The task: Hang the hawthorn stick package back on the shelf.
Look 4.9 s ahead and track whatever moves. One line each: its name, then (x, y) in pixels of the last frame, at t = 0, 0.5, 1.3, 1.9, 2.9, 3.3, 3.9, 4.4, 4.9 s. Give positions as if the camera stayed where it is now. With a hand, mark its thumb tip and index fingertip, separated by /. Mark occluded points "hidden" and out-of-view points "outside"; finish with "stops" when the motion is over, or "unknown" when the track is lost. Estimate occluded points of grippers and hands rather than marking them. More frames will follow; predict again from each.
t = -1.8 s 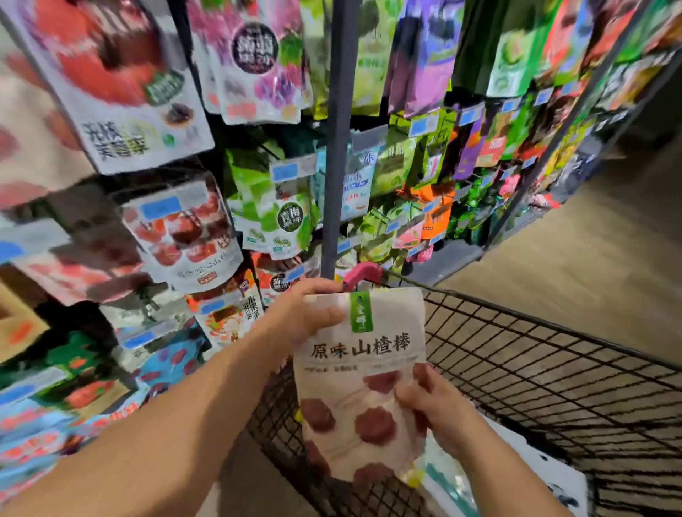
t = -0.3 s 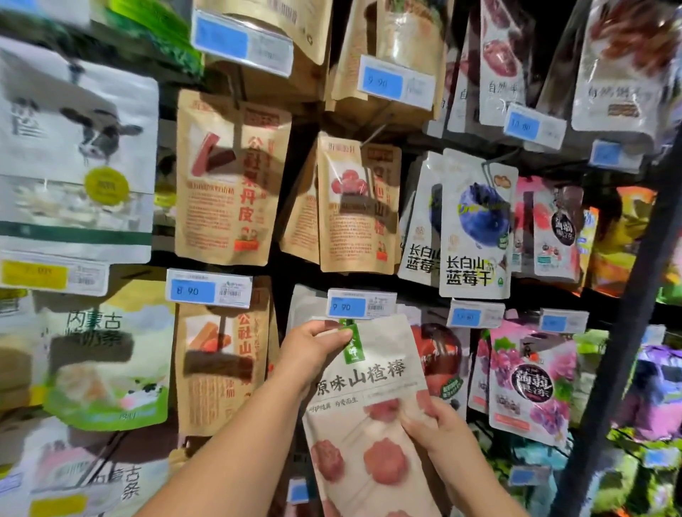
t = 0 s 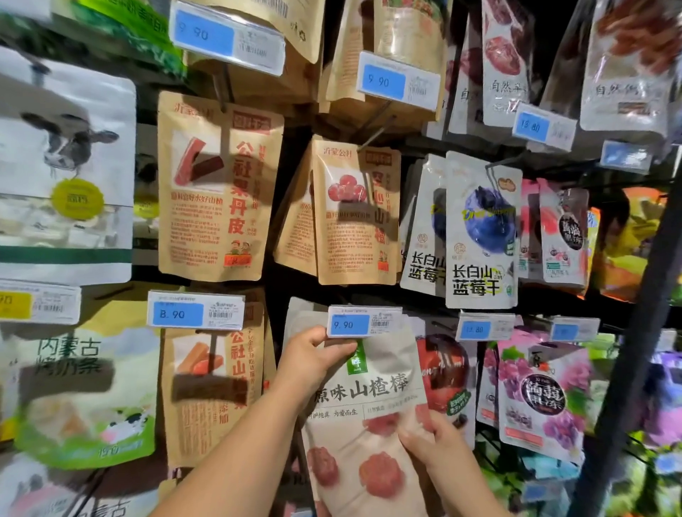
beige hawthorn stick package: (365, 421) (355, 422) (368, 422) (373, 427) (360, 411) (355, 408) (350, 409) (348, 411) (352, 416)
left hand: (356, 347)/(354, 332) (353, 331)/(353, 316) (356, 339)/(360, 322) (342, 350)/(354, 327) (340, 338)/(332, 340) (334, 335)/(327, 338) (325, 334)/(320, 335) (328, 332)/(319, 332) (337, 338)/(345, 310)
right hand: (390, 432)/(395, 413) (384, 416)/(392, 395) (395, 420)/(403, 401) (400, 427)/(401, 412) (388, 368)/(395, 354) (399, 324)/(394, 321) (375, 330)/(381, 328) (377, 334)/(383, 325) (382, 335)/(387, 324)

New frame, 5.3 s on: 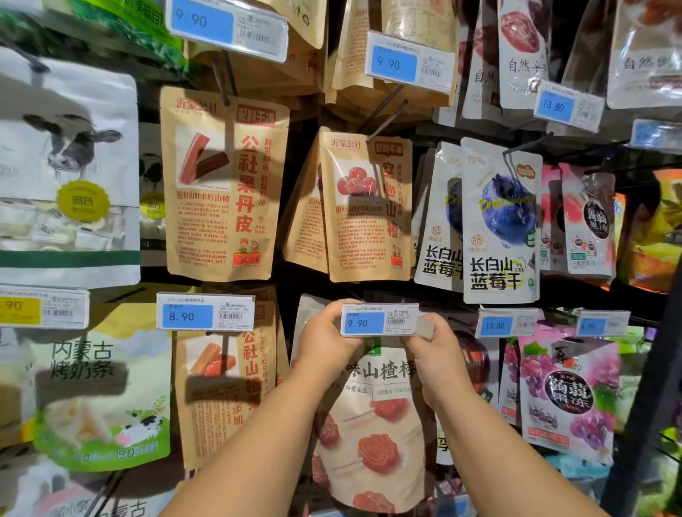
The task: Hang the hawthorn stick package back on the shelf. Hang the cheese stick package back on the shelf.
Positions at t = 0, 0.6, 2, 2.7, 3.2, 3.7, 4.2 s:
beige hawthorn stick package: (371, 416) (380, 409) (372, 420) (360, 407) (360, 392) (397, 414) (397, 414)
left hand: (365, 328)/(367, 306) (376, 331)/(374, 321) (352, 326)/(346, 322) (334, 320)/(322, 320) (385, 434)/(347, 412) outside unknown
right hand: (398, 333)/(401, 321) (403, 329)/(406, 325) (401, 338)/(406, 332) (383, 345)/(397, 346) (419, 423)/(448, 418) outside unknown

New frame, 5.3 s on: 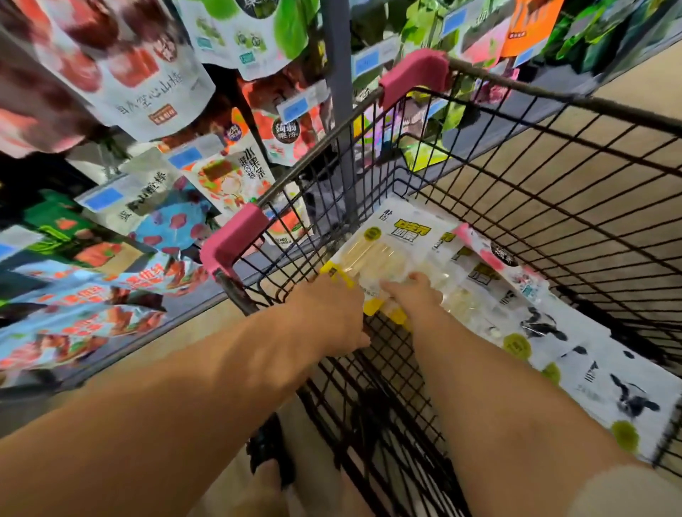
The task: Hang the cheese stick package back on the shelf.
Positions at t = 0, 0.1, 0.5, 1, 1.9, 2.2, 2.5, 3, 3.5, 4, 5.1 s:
white and yellow cheese stick package: (389, 256) (388, 254) (400, 248) (422, 251) (471, 167) (284, 37) outside hidden hidden hidden hidden
left hand: (370, 336)/(349, 304) (372, 332)/(350, 306) (383, 305)/(363, 284) (390, 296)/(370, 271) (454, 164)/(439, 167) outside unknown
right hand: (381, 281)/(410, 275) (381, 270)/(410, 273) (386, 258)/(402, 286) (421, 259)/(429, 268) (548, 193)/(533, 181) (278, 19)/outside unknown

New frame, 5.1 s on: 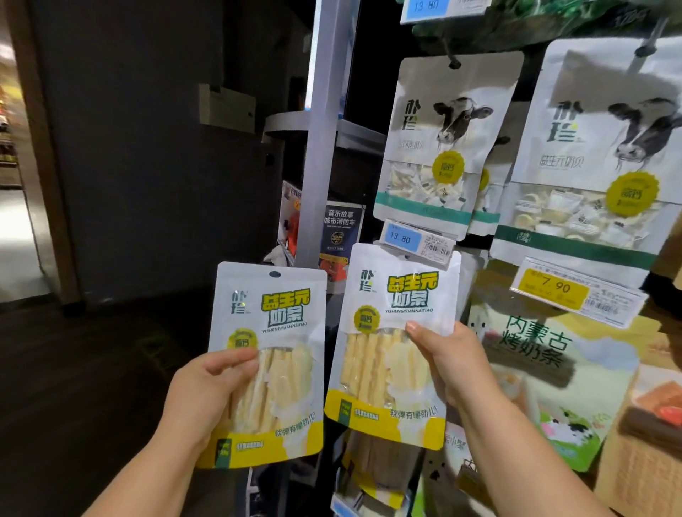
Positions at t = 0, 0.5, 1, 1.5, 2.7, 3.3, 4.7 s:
white and yellow cheese stick package: (394, 346) (394, 343) (406, 330) (419, 317) hidden hidden hidden
white and yellow cheese stick package: (266, 365) (266, 346) (285, 353) (316, 360) (388, 343) (395, 333) (400, 309)
left hand: (258, 365)/(257, 351) (258, 350)/(259, 338) (272, 353)/(273, 341) (301, 357)/(302, 346) (357, 355)/(361, 342) (367, 350)/(368, 334) (415, 391)/(413, 369)
right hand: (405, 329)/(406, 315) (407, 326)/(409, 314) (415, 314)/(421, 313) (417, 323)/(445, 323) (395, 344)/(396, 326) (401, 335)/(405, 322) (440, 379)/(444, 377)

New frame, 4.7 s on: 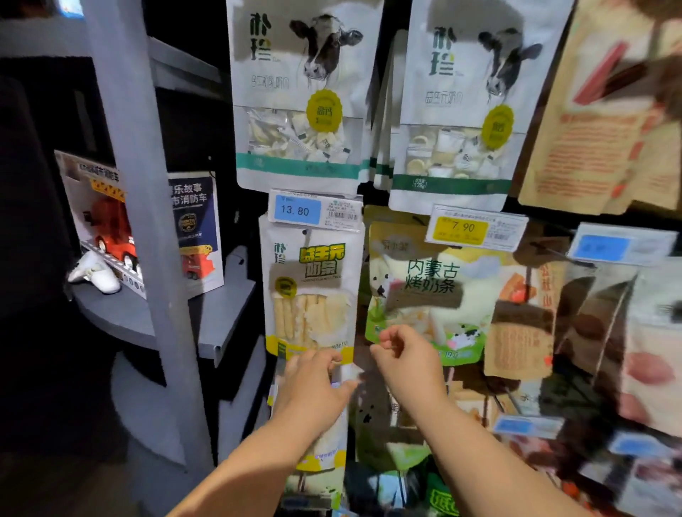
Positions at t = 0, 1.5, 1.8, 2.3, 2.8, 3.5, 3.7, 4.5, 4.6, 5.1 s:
left hand: (354, 370)/(343, 347) outside outside outside outside outside outside outside outside outside

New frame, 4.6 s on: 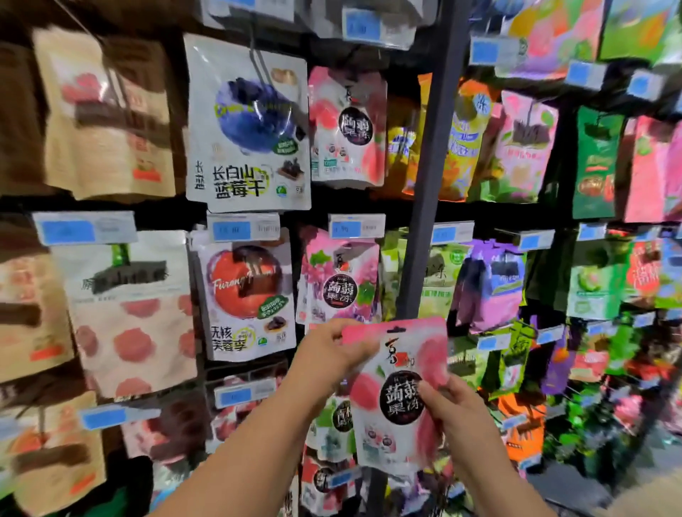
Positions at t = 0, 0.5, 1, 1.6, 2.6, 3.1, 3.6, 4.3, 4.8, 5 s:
pink peach konjac jelly pouch: (397, 394) (352, 323) (350, 302) (363, 287) (359, 140) (366, 129) (367, 131) (362, 136) (352, 136) (351, 127)
left hand: (380, 341)/(371, 332) (335, 266)/(334, 275) (333, 250)/(334, 249) (341, 243)/(346, 240) (343, 76)/(320, 84) (347, 48)/(344, 66) (341, 49)/(334, 61) (337, 66)/(320, 63) (338, 91)/(310, 56) (346, 112)/(325, 89)
right hand: (414, 389)/(411, 381) (367, 313)/(367, 315) (368, 290)/(365, 297) (378, 274)/(377, 283) (374, 119)/(374, 129) (383, 113)/(380, 114) (381, 111)/(379, 118) (369, 119)/(369, 131) (370, 119)/(375, 128) (361, 127)/(391, 121)

